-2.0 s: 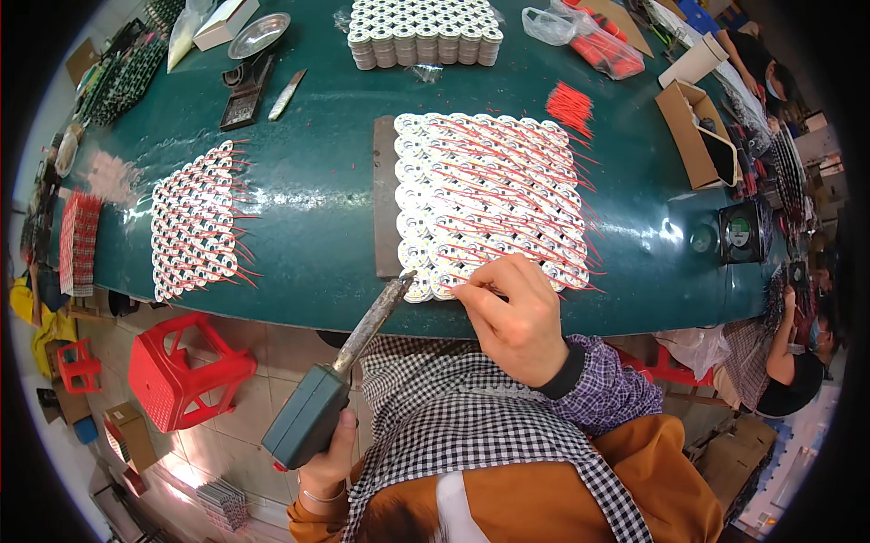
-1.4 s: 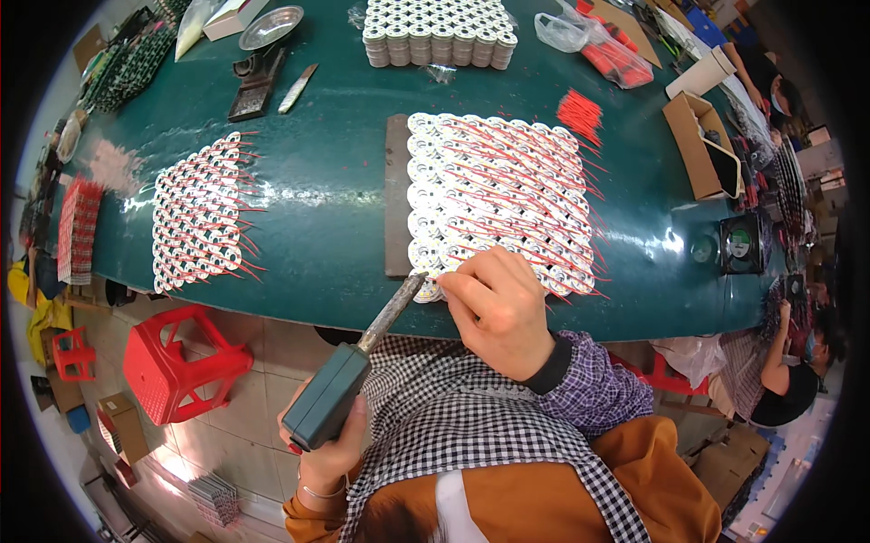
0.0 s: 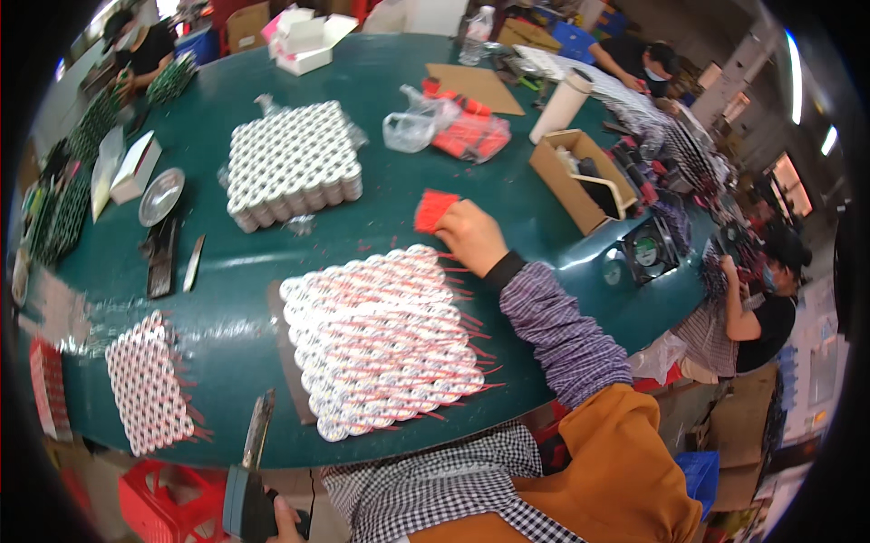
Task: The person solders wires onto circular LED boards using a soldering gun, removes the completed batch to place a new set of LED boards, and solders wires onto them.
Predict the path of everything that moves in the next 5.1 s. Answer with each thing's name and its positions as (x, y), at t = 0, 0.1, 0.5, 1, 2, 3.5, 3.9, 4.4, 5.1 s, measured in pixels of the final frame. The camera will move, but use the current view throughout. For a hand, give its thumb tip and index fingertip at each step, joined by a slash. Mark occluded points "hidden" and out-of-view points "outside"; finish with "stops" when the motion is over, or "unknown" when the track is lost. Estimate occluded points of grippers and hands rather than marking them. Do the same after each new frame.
dark green soldering gun: (246, 483) (244, 477) (238, 459) (240, 464) (213, 399) (254, 351) stops
small bunch of red wires: hidden hidden hidden (458, 213) (299, 284) (303, 291) stops
left hand: (276, 494)/(258, 484) (273, 492)/(259, 485) (266, 485)/(263, 487) (262, 479)/(247, 473) (230, 432)/(196, 414) (270, 387)/(244, 377) (273, 395)/(232, 384) (274, 395)/(232, 383) (271, 395)/(239, 383)
right hand: (440, 234)/(443, 232) (436, 234)/(441, 234) (438, 232)/(441, 230) (467, 225)/(462, 223) (317, 285)/(307, 282) (322, 295)/(311, 287) stops

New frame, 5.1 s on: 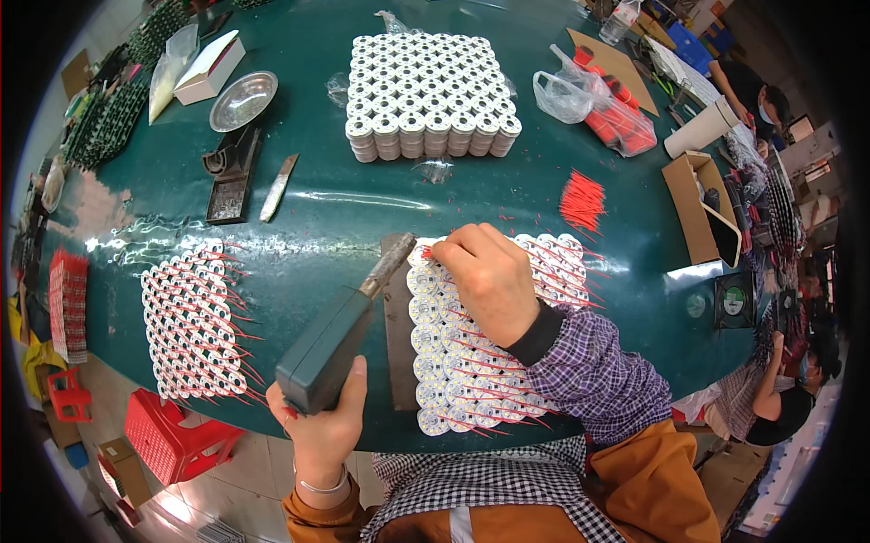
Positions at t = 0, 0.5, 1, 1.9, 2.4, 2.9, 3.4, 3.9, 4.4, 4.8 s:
dark green soldering gun: (344, 319) (319, 329) (329, 327) (348, 323) (316, 344) (340, 348) (356, 342) (327, 349) (337, 352) (349, 353)
small bunch of red wires: (428, 254) (448, 258) (425, 261) (418, 263) (418, 262) (435, 277) (434, 276) (433, 276) (425, 282) (423, 283)
left hand: (361, 369)/(322, 351) (340, 374)/(312, 355) (349, 376)/(318, 358) (355, 364)/(339, 351) (332, 389)/(306, 366) (363, 396)/(329, 378) (369, 383)/(348, 370) (350, 392)/(315, 375) (358, 400)/(310, 383) (361, 395)/(334, 382)
right hand: (453, 263)/(442, 253) (473, 271)/(470, 267) (445, 266)/(437, 255) (443, 269)/(432, 260) (442, 266)/(434, 258) (457, 287)/(450, 278) (454, 287)/(450, 275) (455, 287)/(452, 276) (444, 295)/(441, 287) (445, 294)/(436, 283)

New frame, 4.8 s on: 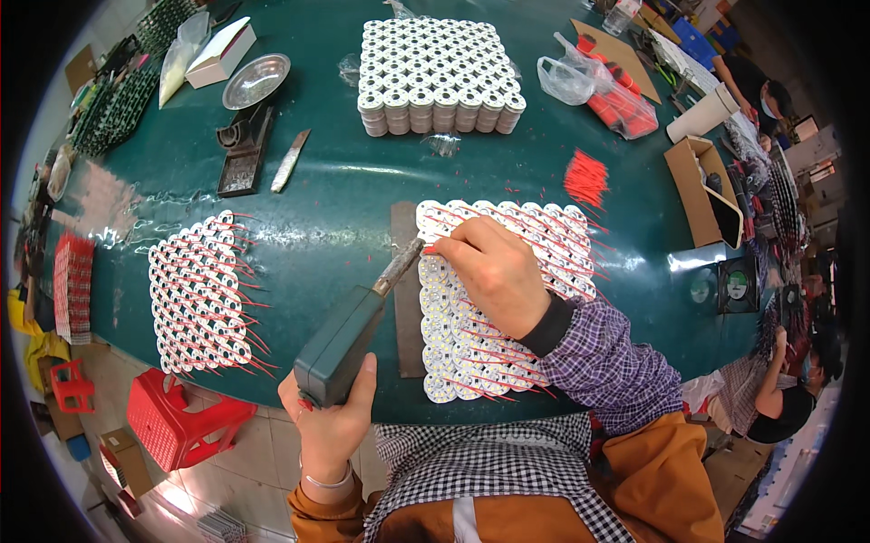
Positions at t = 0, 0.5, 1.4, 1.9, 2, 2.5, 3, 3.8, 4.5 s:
dark green soldering gun: (356, 316) (339, 323) (357, 337) (365, 335) (360, 336) (329, 345) (348, 345) (332, 352) (360, 364)
small bunch of red wires: (431, 250) (431, 250) (442, 269) (442, 267) (442, 267) (483, 269) (431, 277) (430, 277) (445, 295)
left hand: (367, 359)/(340, 346) (359, 369)/(332, 353) (373, 384)/(316, 363) (379, 380)/(336, 360) (381, 383)/(341, 362) (344, 388)/(319, 366) (370, 394)/(310, 375) (352, 395)/(323, 380) (378, 404)/(343, 391)
right hand: (453, 261)/(444, 249) (451, 261)/(448, 252) (464, 279)/(457, 269) (462, 279)/(457, 269) (463, 279)/(456, 269) (513, 286)/(509, 280) (454, 283)/(447, 275) (452, 284)/(444, 275) (466, 301)/(459, 295)

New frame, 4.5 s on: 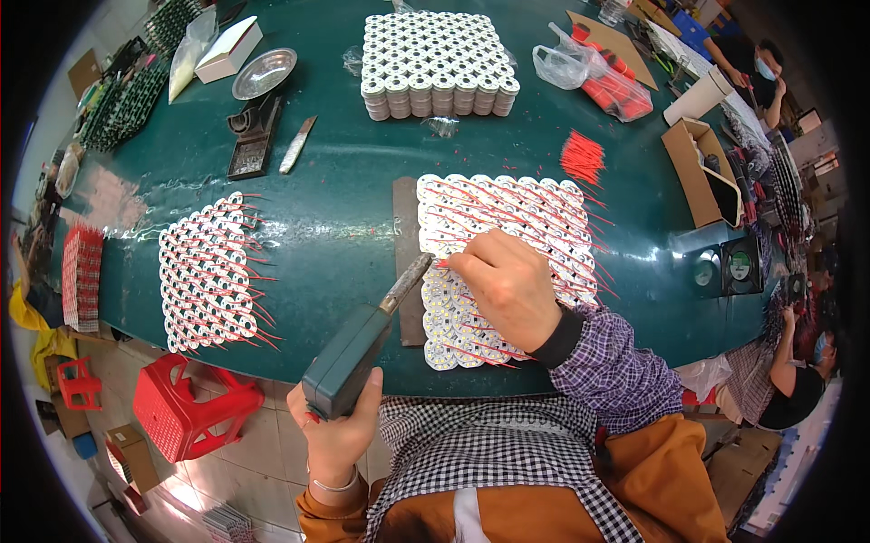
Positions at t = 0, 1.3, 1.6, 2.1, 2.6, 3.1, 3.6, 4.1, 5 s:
dark green soldering gun: (362, 334) (351, 343) (358, 343) (335, 356) (354, 359) (363, 361) (341, 372) (354, 374) (336, 388)
small bunch of red wires: (444, 265) (433, 273) (433, 273) (433, 275) (445, 287) (444, 289) (439, 300) stops
left hand: (378, 375)/(344, 361) (369, 391)/(319, 370) (369, 387)/(322, 364) (356, 394)/(329, 375) (371, 399)/(320, 386) (371, 400)/(344, 387) (362, 408)/(337, 388) (369, 409)/(342, 395) (351, 420)/(325, 397)
right hand: (466, 272)/(458, 264) (454, 283)/(452, 275) (453, 285)/(449, 276) (451, 279)/(446, 270) (470, 300)/(461, 290) (470, 302)/(462, 293) (465, 311)/(457, 302) (460, 310)/(450, 300) (464, 310)/(458, 303)

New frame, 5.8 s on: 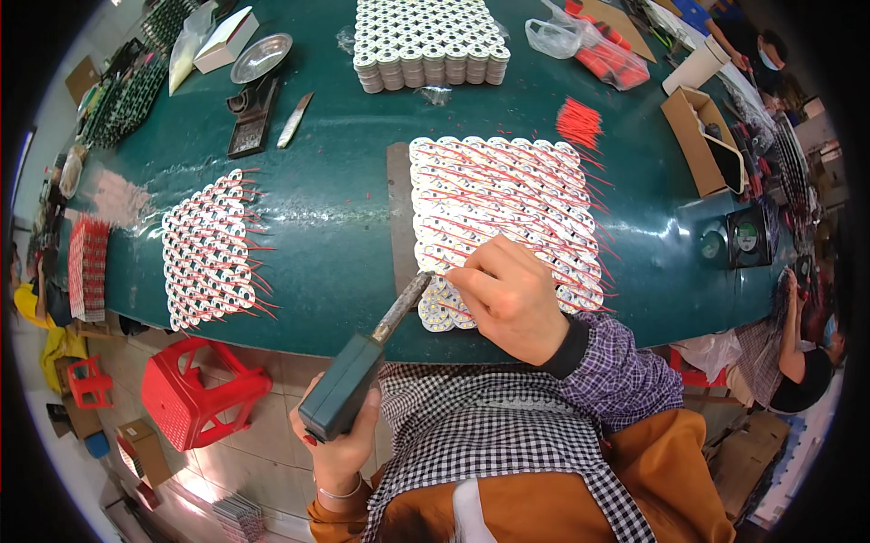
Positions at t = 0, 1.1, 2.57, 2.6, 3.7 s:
dark green soldering gun: (357, 360) (310, 347) (356, 373) (356, 374) (335, 389)
left hand: (374, 393)/(352, 378) (336, 381)/(303, 355) (379, 406)/(356, 396) (379, 406)/(357, 396) (353, 418)/(331, 402)
right hand: (466, 288)/(462, 283) (577, 164)/(579, 152) (456, 291)/(462, 288) (456, 292)/(462, 288) (459, 301)/(463, 295)

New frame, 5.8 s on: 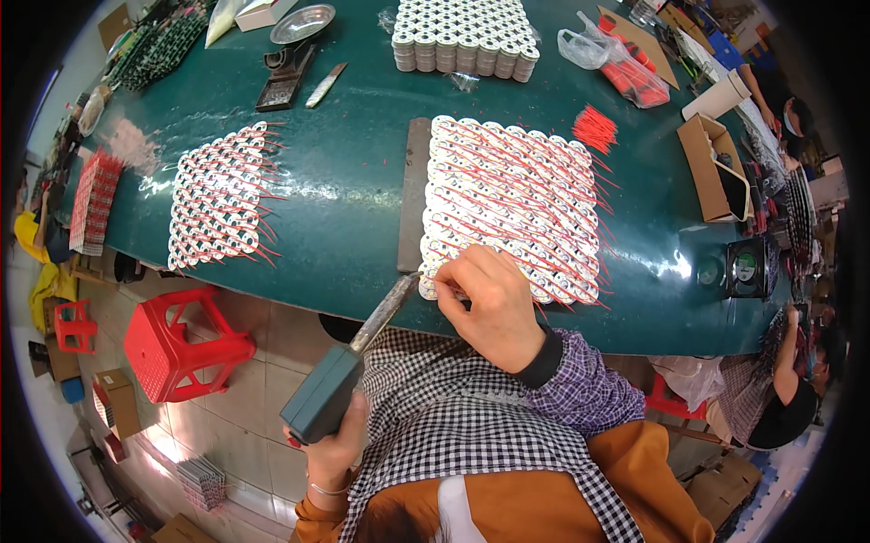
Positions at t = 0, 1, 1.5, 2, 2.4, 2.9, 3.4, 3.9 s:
dark green soldering gun: (339, 367) (339, 324) (317, 328) (208, 418) (240, 332) (315, 231) (326, 179) (429, 180)
panel of round white LED boards with red wires: (513, 209) (519, 212) (535, 200) (238, 158) (218, 190) stops
small bunch of red wires: hidden hidden hidden hidden hidden hidden (579, 138) (612, 146)
left hand: (352, 402)/(338, 383) (365, 354)/(349, 341) (344, 356)/(335, 347) (236, 414)/(220, 404) (275, 359)/(248, 334) (328, 276)/(289, 234) (343, 242)/(311, 192) (442, 240)/(428, 203)
right hand: (444, 285)/(451, 284) (604, 240)/(608, 221) (633, 214)/(624, 203) (295, 137)/(294, 132) (536, 132)/(530, 123) (581, 149)/(584, 150) (584, 149)/(582, 141) (622, 164)/(620, 167)

